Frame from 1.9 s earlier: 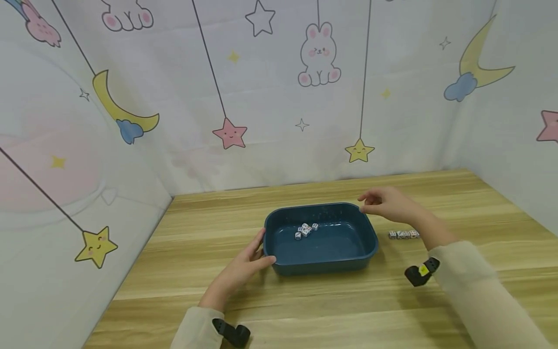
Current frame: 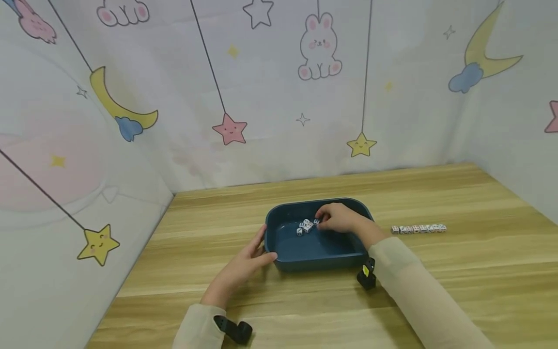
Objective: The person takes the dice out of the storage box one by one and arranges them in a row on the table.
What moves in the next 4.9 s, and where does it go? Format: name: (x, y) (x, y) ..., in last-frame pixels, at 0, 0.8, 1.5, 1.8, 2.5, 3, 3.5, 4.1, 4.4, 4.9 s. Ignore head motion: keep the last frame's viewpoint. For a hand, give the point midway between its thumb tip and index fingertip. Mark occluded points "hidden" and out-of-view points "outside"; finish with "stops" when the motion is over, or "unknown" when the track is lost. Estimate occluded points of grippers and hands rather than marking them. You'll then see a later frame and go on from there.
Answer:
small white die: (316, 222) (319, 226) (335, 214) (368, 203) (427, 209) (448, 216) (451, 222) (450, 226) stops
right hand: (311, 222) (313, 227) (329, 215) (360, 206) (416, 211) (437, 217) (442, 222) (440, 225) (439, 226) (429, 210)

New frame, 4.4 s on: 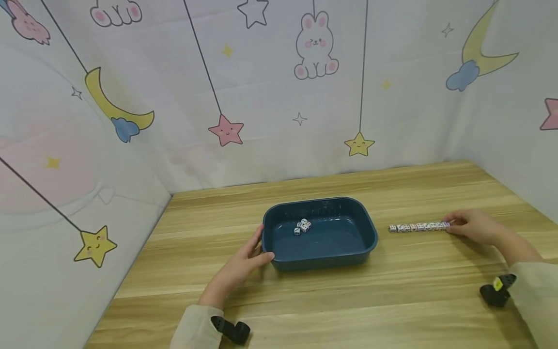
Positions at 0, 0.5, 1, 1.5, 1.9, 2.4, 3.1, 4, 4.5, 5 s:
right hand: (437, 225) (426, 208) (371, 194) (327, 199) (309, 212) (301, 221) (303, 225) (305, 230) stops

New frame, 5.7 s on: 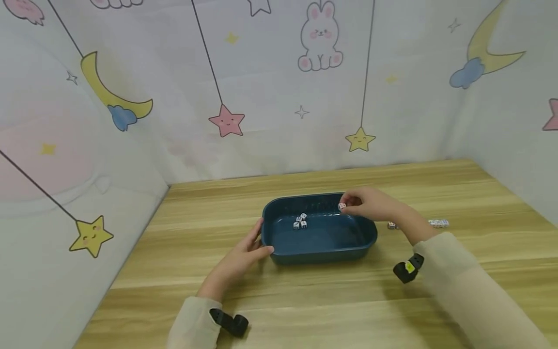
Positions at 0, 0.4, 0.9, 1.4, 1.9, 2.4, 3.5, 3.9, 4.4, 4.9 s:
small white die: (342, 207) (384, 202) (422, 207) (446, 211) (453, 218) (452, 223) stops
right hand: (336, 209) (374, 205) (411, 209) (434, 211) (444, 216) (442, 220) (406, 196) (368, 191) (334, 197) (307, 207)

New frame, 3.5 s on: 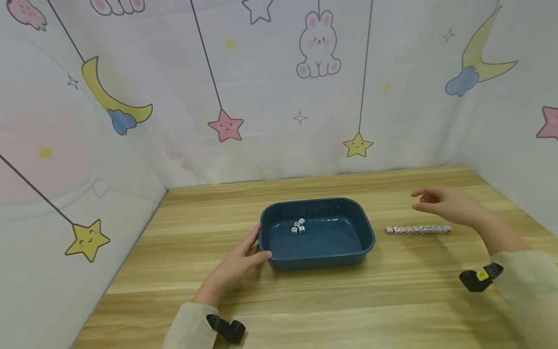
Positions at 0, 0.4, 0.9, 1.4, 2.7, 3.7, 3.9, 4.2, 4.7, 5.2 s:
small white die: (302, 229) (302, 229) (302, 229) (302, 229) (301, 229) (311, 220) (327, 213) (369, 206) (423, 207) (451, 216)
right hand: (403, 201) (365, 196) (332, 201) (305, 211) (297, 228) (306, 219) (322, 214) (362, 207) (413, 208) (441, 216)

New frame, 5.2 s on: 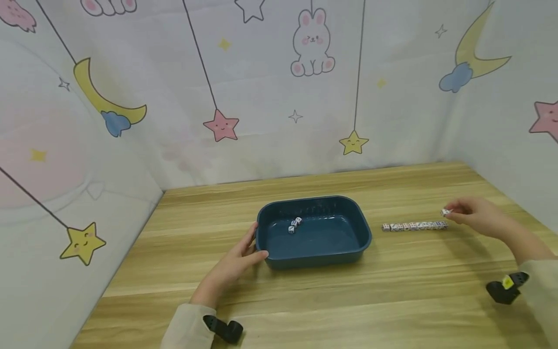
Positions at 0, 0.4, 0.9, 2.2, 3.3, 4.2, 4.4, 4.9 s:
small white die: (446, 212) (455, 219) (450, 223) stops
right hand: (436, 212) (445, 217) (441, 221) (392, 190) (292, 215) (285, 228) (286, 228) (287, 233)

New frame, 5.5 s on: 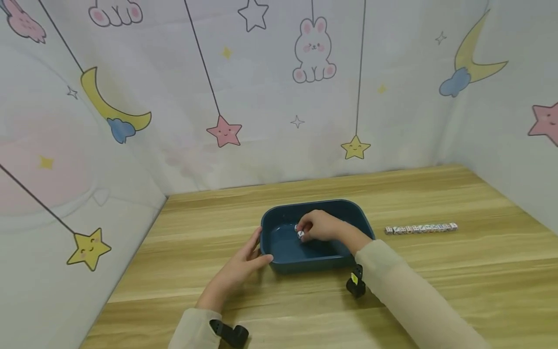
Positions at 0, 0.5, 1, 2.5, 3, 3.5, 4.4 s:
small white die: (301, 235) (341, 214) (387, 207) (460, 220) (460, 224) stops
right hand: (295, 235) (334, 217) (376, 209) (451, 220) (451, 224) (447, 211) (346, 193)

